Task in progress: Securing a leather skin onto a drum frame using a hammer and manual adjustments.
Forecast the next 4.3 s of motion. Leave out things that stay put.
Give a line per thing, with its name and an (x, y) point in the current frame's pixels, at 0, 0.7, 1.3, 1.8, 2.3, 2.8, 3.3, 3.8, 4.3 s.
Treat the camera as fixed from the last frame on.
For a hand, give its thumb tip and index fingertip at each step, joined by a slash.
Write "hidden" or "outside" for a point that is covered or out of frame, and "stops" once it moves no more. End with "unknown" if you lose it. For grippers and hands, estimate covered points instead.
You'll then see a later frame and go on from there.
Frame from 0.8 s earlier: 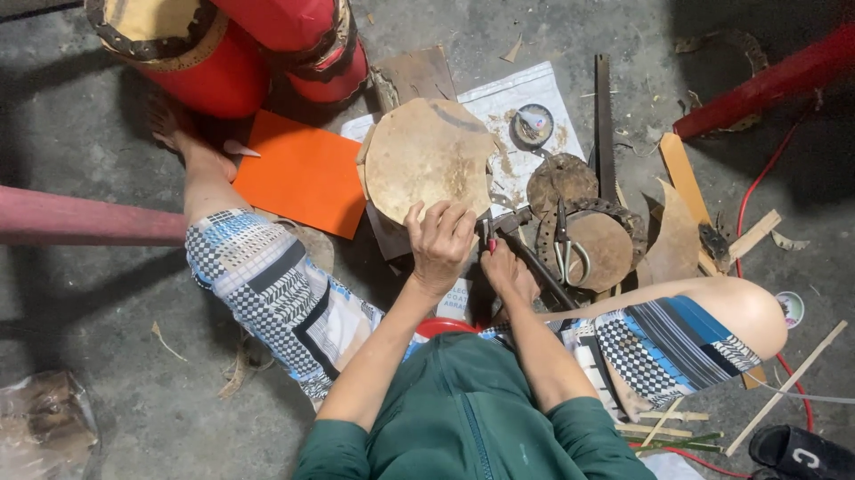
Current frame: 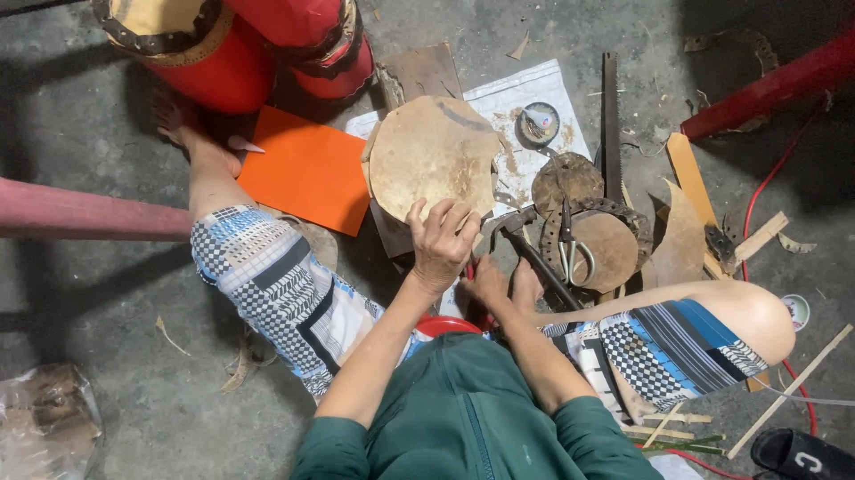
right hand: (464, 276)/(482, 265) (491, 201)/(497, 197) (475, 202)/(480, 204) (475, 203)/(481, 205) (476, 203)/(481, 205) (473, 205)/(483, 206) (482, 200)/(489, 199) stops

